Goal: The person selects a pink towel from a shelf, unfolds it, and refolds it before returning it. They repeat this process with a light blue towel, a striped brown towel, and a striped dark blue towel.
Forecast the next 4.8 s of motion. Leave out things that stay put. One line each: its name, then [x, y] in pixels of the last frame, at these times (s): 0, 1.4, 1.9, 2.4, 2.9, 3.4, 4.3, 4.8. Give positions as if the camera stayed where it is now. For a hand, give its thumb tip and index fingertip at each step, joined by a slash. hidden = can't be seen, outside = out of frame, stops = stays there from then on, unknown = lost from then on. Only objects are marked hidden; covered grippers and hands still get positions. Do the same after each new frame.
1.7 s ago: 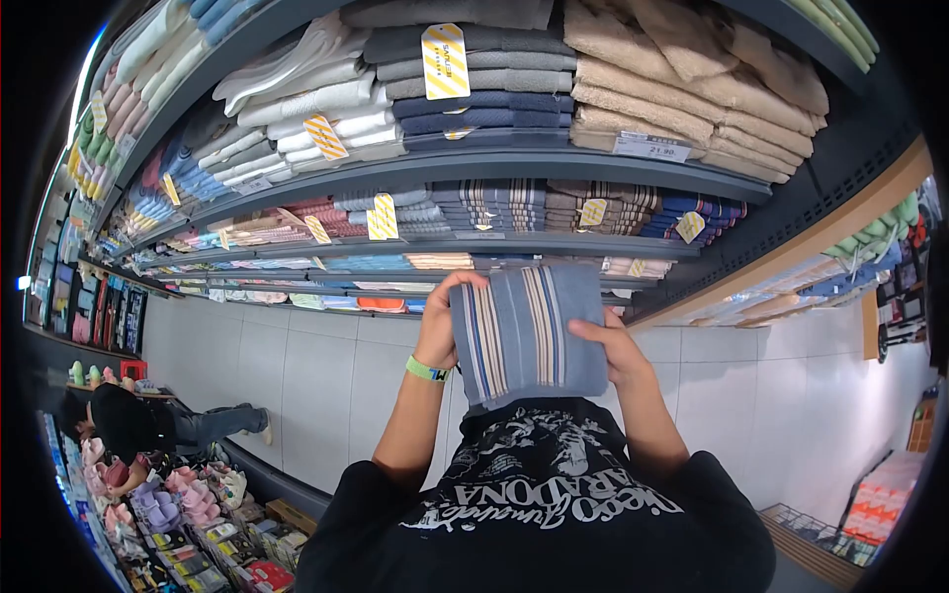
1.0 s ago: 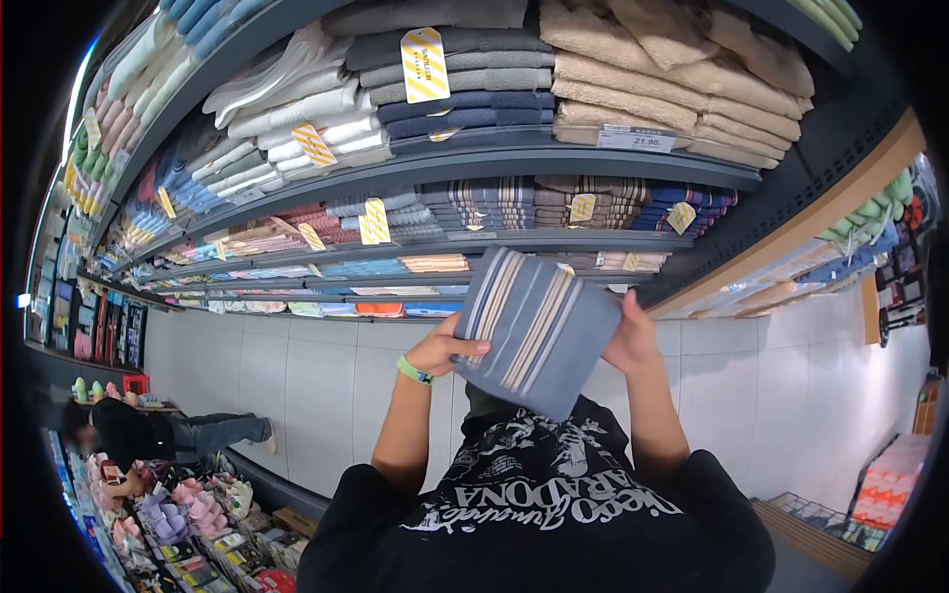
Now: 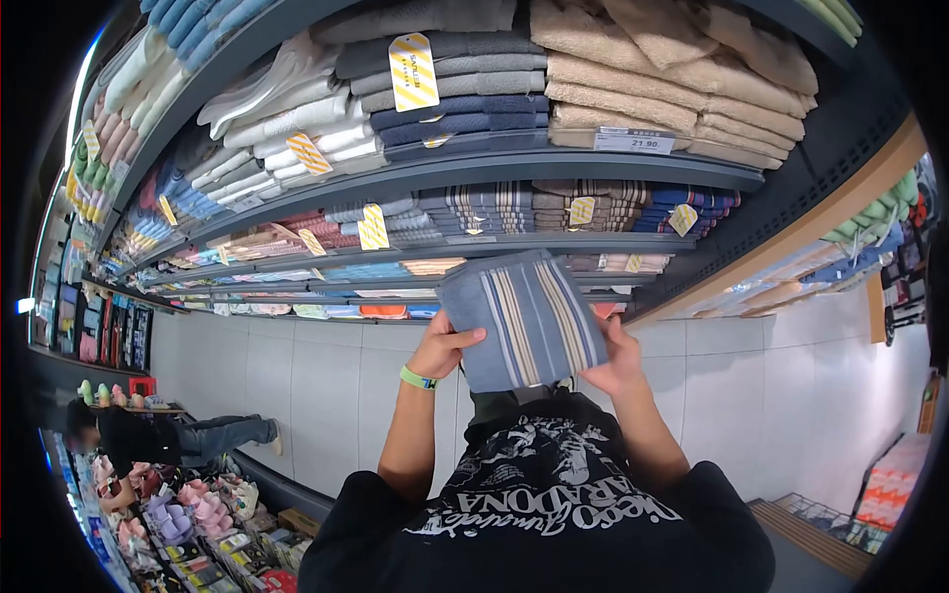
light blue striped towel: [522, 320] [489, 227] [491, 215] [492, 215] [503, 214] [482, 207] stops
brown striped towel: [587, 187] [587, 187] [587, 187] [587, 187] [587, 187] [587, 187] [605, 197] [600, 207]
left hand: [480, 331]/[477, 293] [426, 199]/[436, 184] [431, 201]/[437, 188] [423, 214]/[429, 206] [444, 219]/[449, 189] [484, 264]/[489, 260] [536, 234]/[547, 225] [488, 198]/[503, 217]
right hand: [617, 316]/[573, 303] [498, 209]/[527, 181] [501, 195]/[524, 172] [520, 196]/[533, 176] [519, 220]/[526, 191] [589, 215]/[584, 212] [608, 183]/[600, 204] [608, 196]/[595, 201]

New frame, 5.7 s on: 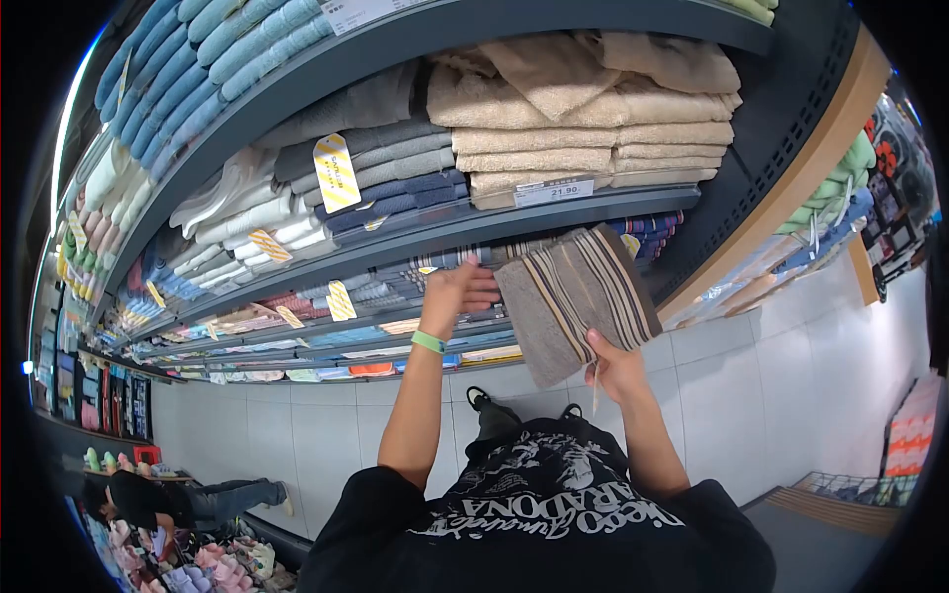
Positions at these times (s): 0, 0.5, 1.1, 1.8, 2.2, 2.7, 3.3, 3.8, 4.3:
brown striped towel: [575, 302] [585, 326] [555, 331] [546, 329] [549, 328] [537, 353] [540, 328] [533, 338] [546, 373]
left hand: [472, 259]/[485, 274] [411, 274]/[411, 248] [394, 264]/[392, 246] [432, 275]/[417, 254] [460, 270]/[447, 246] [481, 336]/[497, 318] [530, 361]/[528, 330] [451, 344]/[454, 333] [539, 381]/[533, 326]
right hand: [589, 332]/[592, 319] [598, 357]/[599, 341] [573, 360]/[573, 342] [565, 350]/[565, 336] [569, 350]/[569, 334] [569, 370]/[561, 345] [533, 364]/[552, 311] [605, 306]/[606, 300] [553, 366]/[540, 349]

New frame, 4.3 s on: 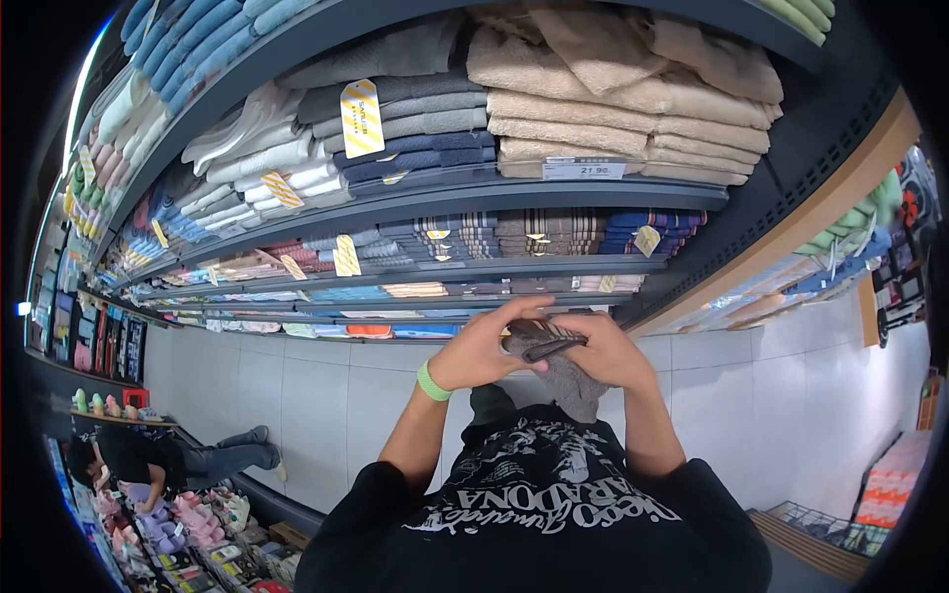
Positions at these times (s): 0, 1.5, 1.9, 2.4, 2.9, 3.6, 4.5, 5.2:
brown striped towel: [553, 353] [548, 310] [553, 290] [560, 292] [557, 291] [553, 292] [549, 304] [553, 321]
left hand: [544, 360]/[545, 303] [498, 300]/[502, 280] [534, 306]/[528, 287] [549, 322]/[550, 286] [543, 316]/[541, 289] [541, 313]/[542, 291] [529, 308]/[532, 303] [532, 316]/[540, 299]
right hand: [560, 347]/[549, 328] [615, 294]/[612, 282] [564, 312]/[569, 302] [558, 316]/[563, 302] [550, 322]/[556, 305] [555, 312]/[561, 296] [562, 309]/[568, 299] [563, 323]/[562, 286]

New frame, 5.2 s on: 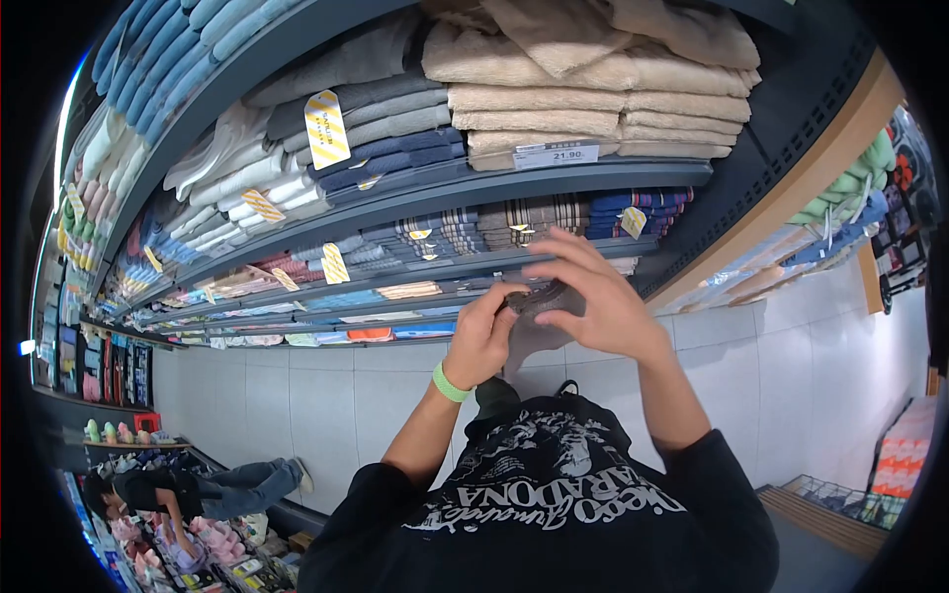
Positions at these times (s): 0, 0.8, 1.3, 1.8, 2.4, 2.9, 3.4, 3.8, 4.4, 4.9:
brown striped towel: [537, 313] [521, 333] [558, 313] [517, 334] [534, 342] [550, 352] [569, 356] [591, 338] [575, 350] [541, 309]
left hand: [516, 309]/[522, 291] [479, 286]/[515, 286] [520, 329]/[554, 334] [492, 325]/[528, 330] [504, 316]/[539, 324] [478, 304]/[519, 309] [534, 360]/[540, 347] [567, 373]/[571, 348] [509, 342]/[547, 338] [513, 322]/[525, 306]
right hand: [545, 314]/[541, 277] [534, 313]/[536, 284] [560, 239]/[570, 227] [544, 355]/[522, 339] [580, 327]/[591, 284] [582, 349]/[576, 334] [601, 352]/[593, 338] [638, 327]/[623, 313] [615, 355]/[608, 322] [618, 349]/[581, 354]

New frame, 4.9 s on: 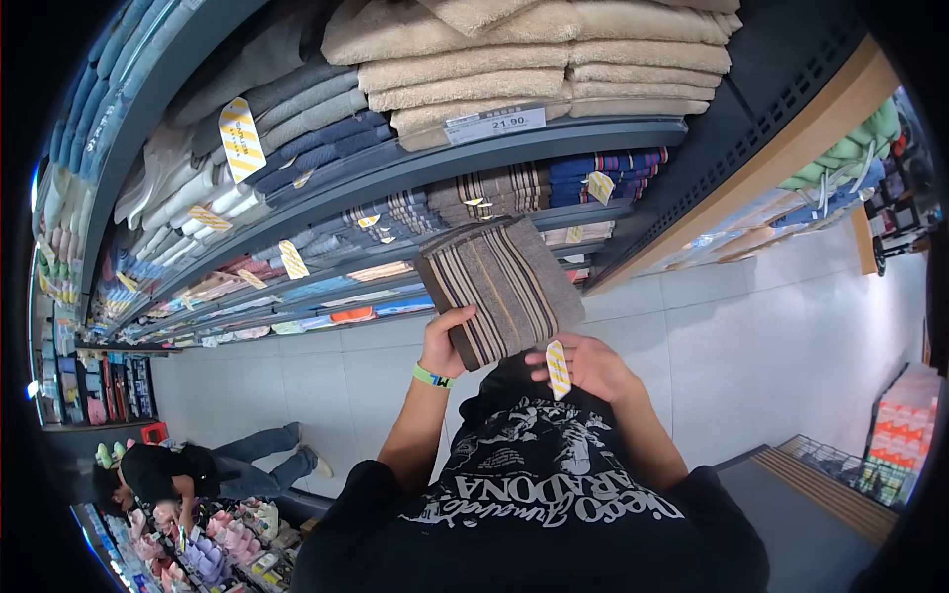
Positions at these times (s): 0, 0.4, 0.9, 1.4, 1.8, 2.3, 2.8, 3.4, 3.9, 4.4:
brown striped towel: [500, 291] [470, 261] [447, 231] [436, 204] [439, 182] [462, 175] [471, 173] [474, 181] [473, 178] [486, 177]
left hand: [470, 308]/[484, 288] [462, 286]/[477, 265] [450, 254]/[469, 233] [437, 198]/[437, 180] [432, 188]/[427, 170] [441, 176]/[436, 166] [478, 201]/[473, 179] [463, 201]/[468, 183] [479, 188]/[481, 176] [493, 200]/[493, 177]
right hand: [586, 332]/[547, 336] [572, 272]/[533, 268] [520, 272]/[540, 231] [534, 209]/[540, 197] [526, 173]/[536, 150] [522, 164]/[531, 147] [523, 183]/[538, 152] [527, 192]/[547, 179] [502, 198]/[506, 188] [525, 184]/[524, 167]

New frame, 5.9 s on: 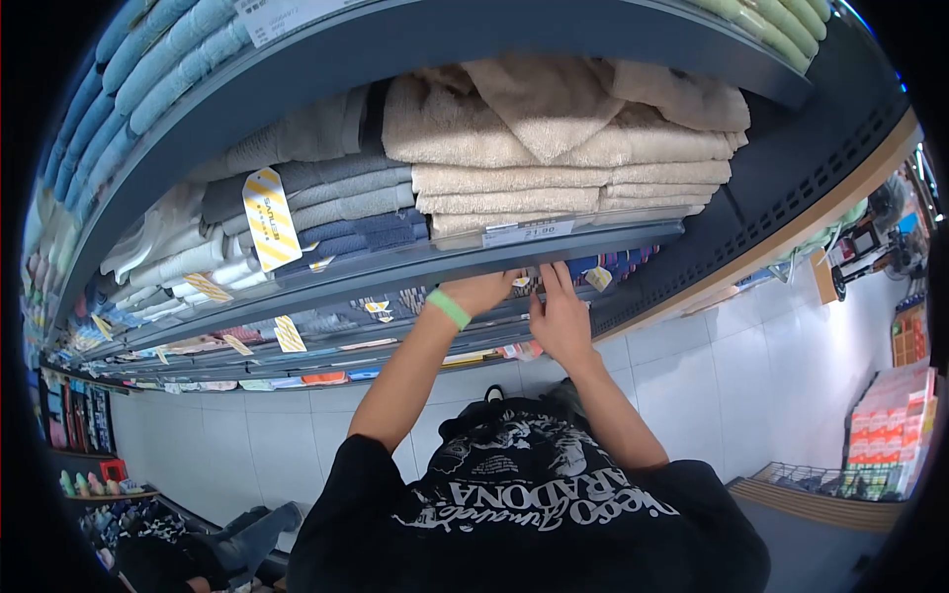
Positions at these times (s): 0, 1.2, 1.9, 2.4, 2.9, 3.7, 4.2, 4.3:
brown striped towel: [519, 276] [472, 284] [481, 281] stops
dark blue striped towel: [614, 261] [614, 261] [614, 261] [619, 258] [622, 261] [645, 358] [667, 388] [673, 391]
left hand: [515, 266]/[514, 241] [430, 257]/[424, 258] [531, 303]/[546, 285] [557, 269]/[551, 265] [546, 273]/[542, 268] [551, 302]/[591, 308] [575, 352]/[579, 334] [584, 362]/[586, 342]
right hand: [538, 300]/[545, 265] [490, 249]/[496, 237] [618, 285]/[618, 277] [619, 250]/[606, 257] [617, 252]/[613, 248] [637, 391]/[638, 352] [661, 395]/[642, 382] [666, 382]/[653, 365]

